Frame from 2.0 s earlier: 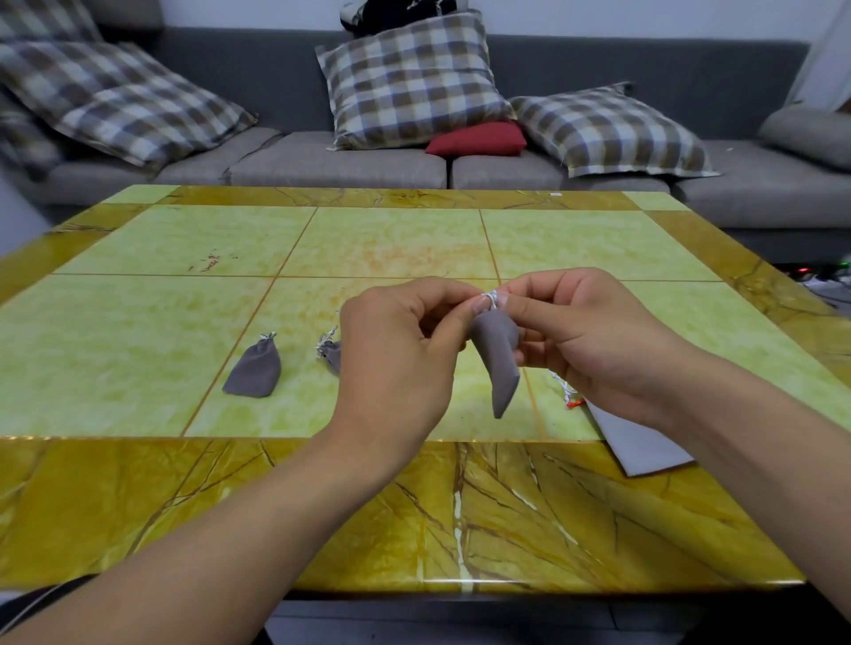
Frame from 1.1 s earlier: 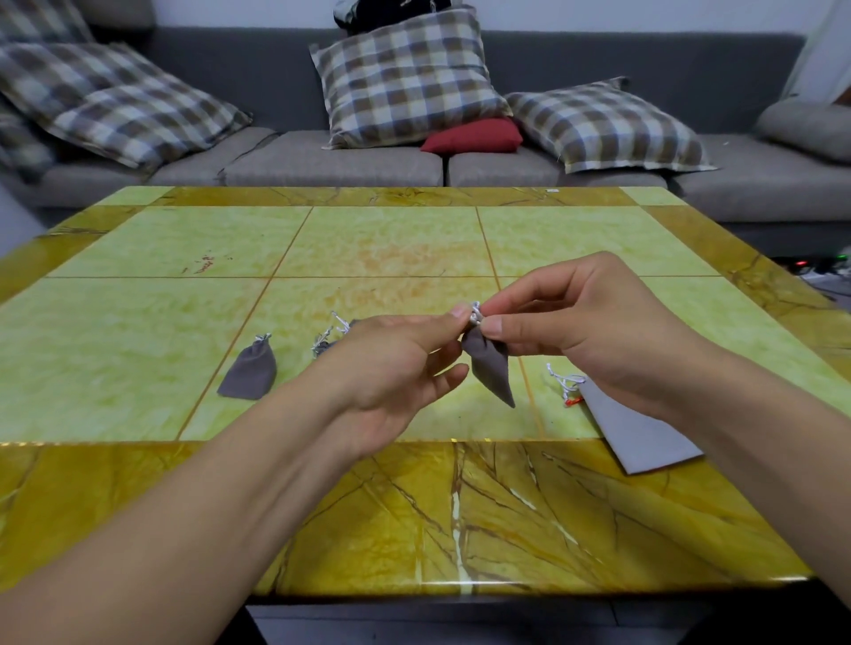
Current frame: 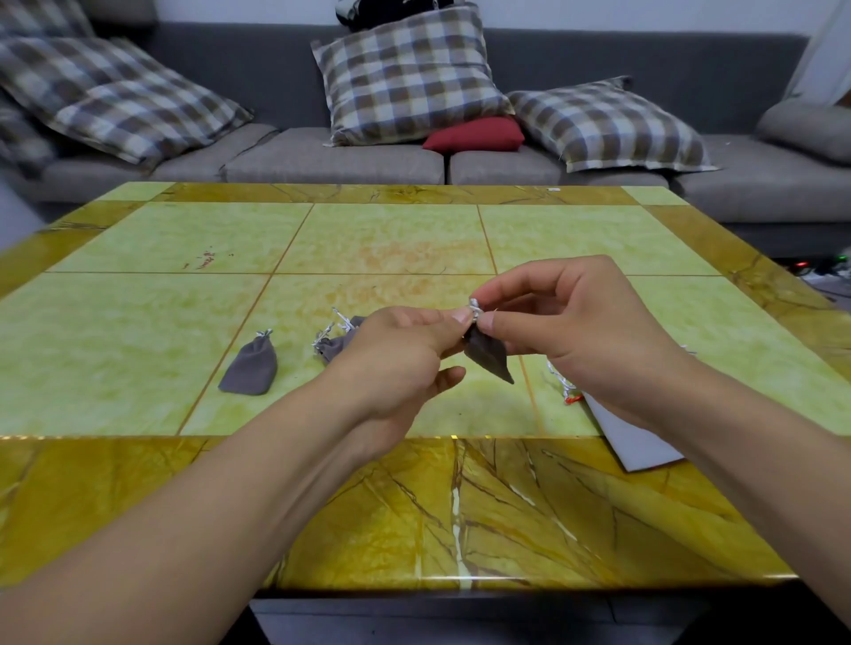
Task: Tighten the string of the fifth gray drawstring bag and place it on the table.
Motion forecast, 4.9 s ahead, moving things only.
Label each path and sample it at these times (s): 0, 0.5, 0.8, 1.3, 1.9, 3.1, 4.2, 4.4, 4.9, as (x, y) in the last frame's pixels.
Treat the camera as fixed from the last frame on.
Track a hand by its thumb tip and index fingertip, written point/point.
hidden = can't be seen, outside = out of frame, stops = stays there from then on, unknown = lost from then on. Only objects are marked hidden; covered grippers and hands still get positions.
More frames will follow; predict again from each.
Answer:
small dark gray drawstring bag: (487, 351) (501, 371) (502, 377) (484, 361) (493, 307) (474, 373) (465, 370) (465, 368) (464, 359)
left hand: (471, 313)/(492, 333) (473, 309)/(485, 334) (474, 321)/(477, 345) (472, 301)/(482, 311) (471, 300)/(490, 277) (497, 331)/(482, 303) (471, 319)/(477, 306) (474, 313)/(475, 305) (476, 304)/(486, 295)
right hand: (477, 323)/(475, 309) (488, 312)/(480, 314) (480, 319)/(478, 321) (480, 302)/(473, 309) (484, 300)/(483, 294) (472, 300)/(471, 302) (474, 301)/(471, 304) (480, 299)/(472, 300) (479, 295)/(466, 298)

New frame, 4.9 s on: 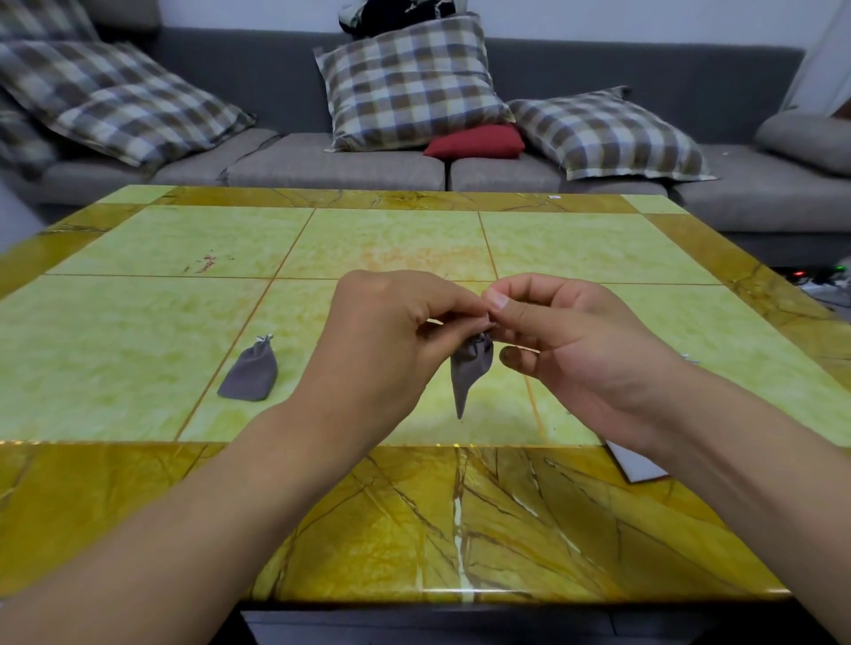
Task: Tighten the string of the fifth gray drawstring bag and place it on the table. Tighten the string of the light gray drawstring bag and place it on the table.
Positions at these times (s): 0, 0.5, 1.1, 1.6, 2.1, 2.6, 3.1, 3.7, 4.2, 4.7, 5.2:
small dark gray drawstring bag: (468, 368) (487, 381) (491, 414) (489, 361) (471, 370) (394, 328) (376, 330) stops
light gray drawstring bag: (636, 463) (636, 463) (636, 463) (636, 463) (636, 463) (636, 463) (661, 437) (607, 401) (491, 378) (496, 304) (495, 284)
left hand: (481, 313)/(491, 304) (480, 320)/(490, 305) (481, 359)/(473, 361) (469, 300)/(462, 308) (457, 311)/(447, 306) (392, 318)/(395, 318) (343, 294)/(329, 284) (516, 440)/(502, 366) (448, 289)/(472, 312) (397, 245)/(444, 300) (375, 239)/(388, 281)
right hand: (484, 304)/(470, 306) (491, 306)/(483, 314) (484, 352)/(475, 349) (494, 291)/(469, 309) (489, 305)/(477, 316) (516, 329)/(515, 295) (581, 414)/(581, 383) (550, 354)/(551, 349) (493, 335)/(479, 312) (549, 246)/(572, 291) (557, 240)/(601, 278)

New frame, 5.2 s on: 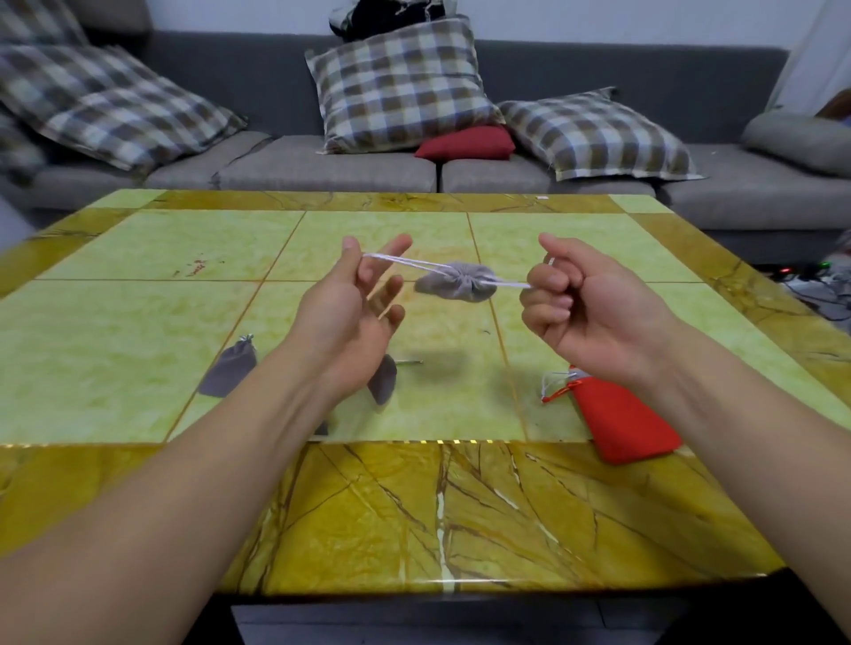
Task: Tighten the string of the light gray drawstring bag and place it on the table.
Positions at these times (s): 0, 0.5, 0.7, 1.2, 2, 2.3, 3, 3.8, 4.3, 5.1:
light gray drawstring bag: (456, 283) (445, 349) (489, 356) (493, 410) (467, 412) (462, 413) (425, 372) (465, 286) (454, 363) (434, 381)
left hand: (358, 241)/(369, 282) (440, 261)/(465, 258) (454, 299)/(474, 272) (473, 295)/(501, 321) (464, 325)/(453, 311) (440, 322)/(446, 307) (425, 279)/(418, 256) (402, 260)/(415, 282) (457, 335)/(438, 337) (455, 322)/(456, 357)
right hand: (533, 240)/(575, 277) (508, 253)/(487, 265) (484, 272)/(463, 239) (489, 269)/(453, 310) (457, 349)/(466, 324) (435, 342)/(458, 364) (464, 325)/(458, 339) (497, 263)/(535, 296) (463, 359)/(478, 329) (468, 341)/(479, 360)

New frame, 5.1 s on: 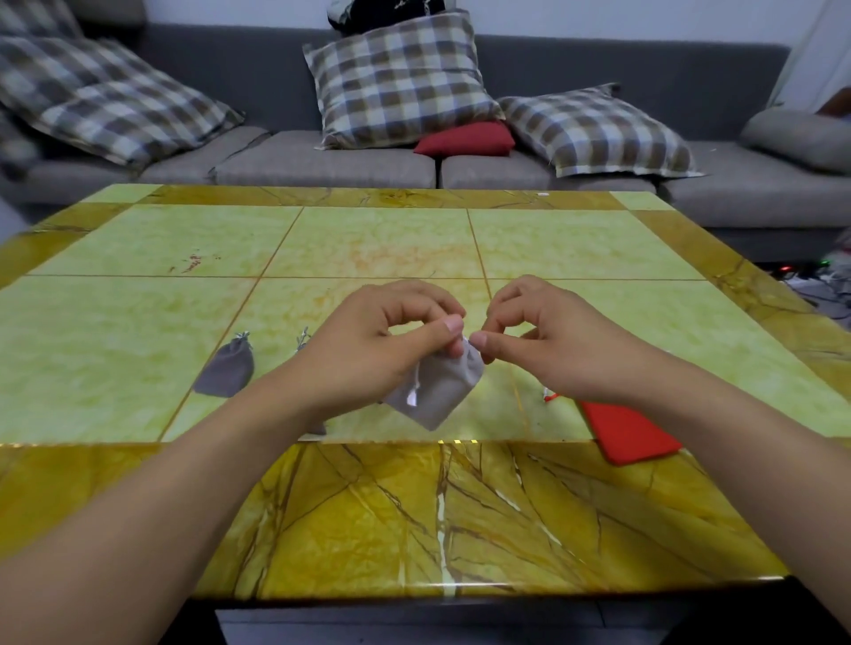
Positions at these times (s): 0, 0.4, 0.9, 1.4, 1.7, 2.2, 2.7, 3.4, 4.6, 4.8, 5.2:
light gray drawstring bag: (437, 383) (454, 389) (478, 414) (468, 385) (438, 393) (459, 401) (489, 407) (469, 432) (473, 406) (452, 386) (440, 378)
left hand: (457, 321)/(458, 356) (460, 322)/(476, 336) (464, 325)/(481, 339) (463, 306)/(468, 297) (463, 313)/(463, 315) (458, 315)/(473, 328) (463, 324)/(486, 323) (482, 346)/(493, 305) (468, 315)/(465, 266) (454, 291)/(460, 282) (447, 296)/(455, 294)
right hand: (470, 340)/(481, 360) (474, 314)/(472, 338) (465, 338)/(471, 329) (481, 295)/(480, 302) (475, 330)/(481, 336) (463, 321)/(471, 321) (468, 316)/(468, 313) (486, 310)/(481, 307) (469, 313)/(474, 312) (463, 311)/(460, 316) (451, 318)/(442, 322)

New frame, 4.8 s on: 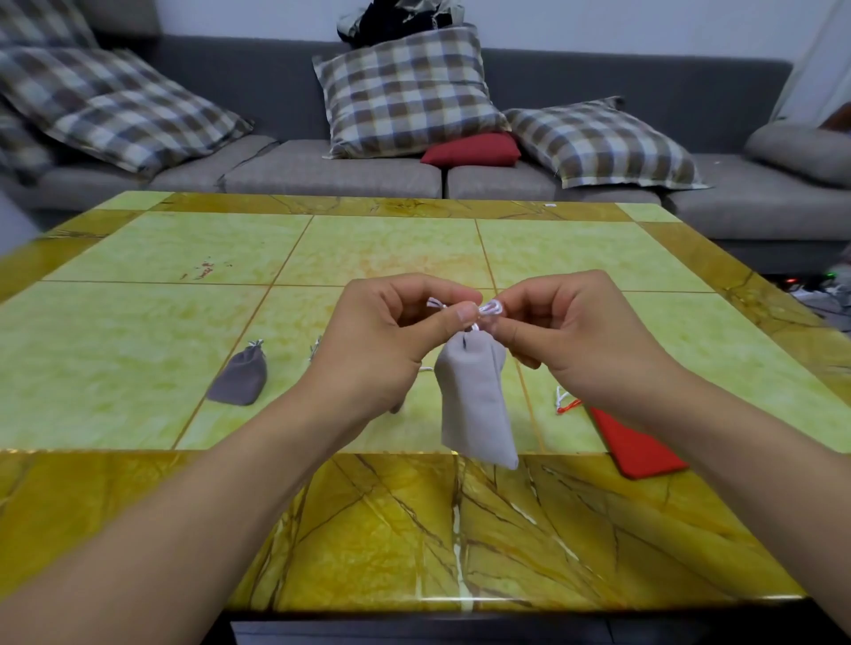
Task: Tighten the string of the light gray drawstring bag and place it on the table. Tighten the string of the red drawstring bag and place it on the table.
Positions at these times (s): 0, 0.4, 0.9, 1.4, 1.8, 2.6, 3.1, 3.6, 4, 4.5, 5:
light gray drawstring bag: (475, 399) (463, 391) (448, 383) (479, 391) (479, 398) (489, 356) (471, 340) (384, 351) stops
red drawstring bag: (636, 446) (636, 446) (636, 446) (636, 446) (636, 446) (636, 446) (636, 446) (636, 446) (631, 413) (550, 406) (541, 401)
left hand: (474, 304)/(480, 294) (466, 308)/(475, 306) (458, 292)/(470, 291) (463, 322)/(467, 318) (456, 360)/(457, 365) (445, 290)/(450, 306) (428, 283)/(449, 309) (308, 305)/(305, 293) (498, 350)/(484, 324) (501, 381)/(499, 370) (495, 379)/(503, 355)
right hand: (481, 323)/(478, 327) (470, 330)/(461, 334) (473, 318)/(445, 323) (479, 313)/(457, 339) (471, 321)/(459, 350) (497, 297)/(491, 312) (497, 287)/(487, 299) (598, 407)/(580, 360) (589, 373)/(600, 361) (529, 337)/(525, 331) (534, 342)/(530, 357)

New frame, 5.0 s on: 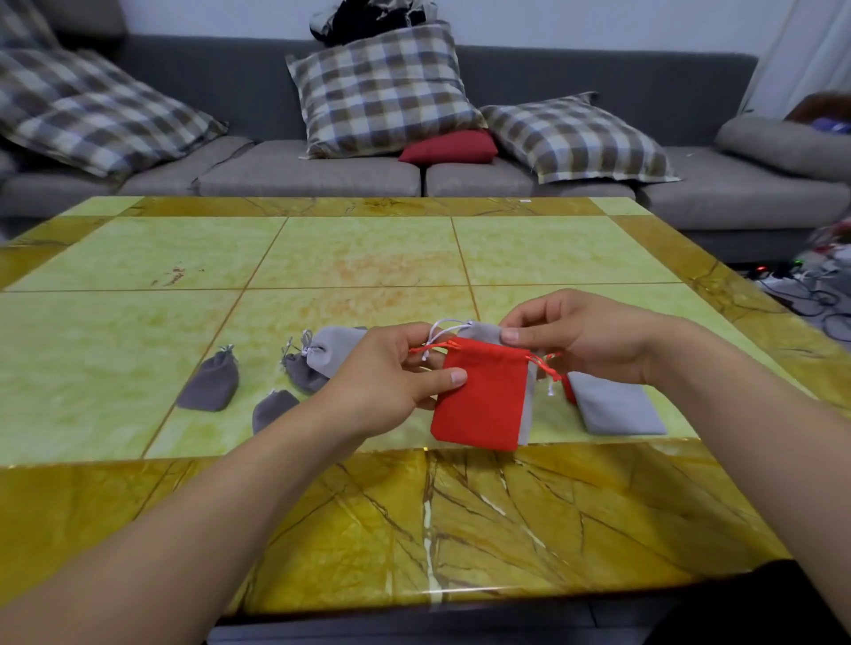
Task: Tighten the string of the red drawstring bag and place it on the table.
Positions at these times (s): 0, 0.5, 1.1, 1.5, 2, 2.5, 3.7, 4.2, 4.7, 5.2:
red drawstring bag: (481, 395) (465, 360) (469, 340) (453, 339) (445, 321) (437, 326) (459, 401) (455, 376) (445, 402) (391, 380)
light gray drawstring bag: (525, 386) (565, 379) (565, 379) (565, 379) (565, 379) (565, 379) (565, 379) (565, 379) hidden hidden
left hand: (462, 375)/(470, 351) (439, 358)/(449, 340) (422, 309)/(436, 327) (392, 279)/(433, 302) (348, 250)/(364, 275) (347, 239)/(366, 275) (458, 311)/(478, 357) (431, 296)/(466, 317) (436, 325)/(429, 299) (422, 322)/(428, 307)
right hand: (499, 337)/(497, 352) (562, 277)/(567, 283) (493, 268)/(491, 324) (484, 264)/(510, 329) (526, 232)/(572, 276) (517, 236)/(565, 279) (448, 318)/(432, 301) (468, 298)/(462, 298) (435, 363)/(443, 328) (429, 358)/(428, 326)

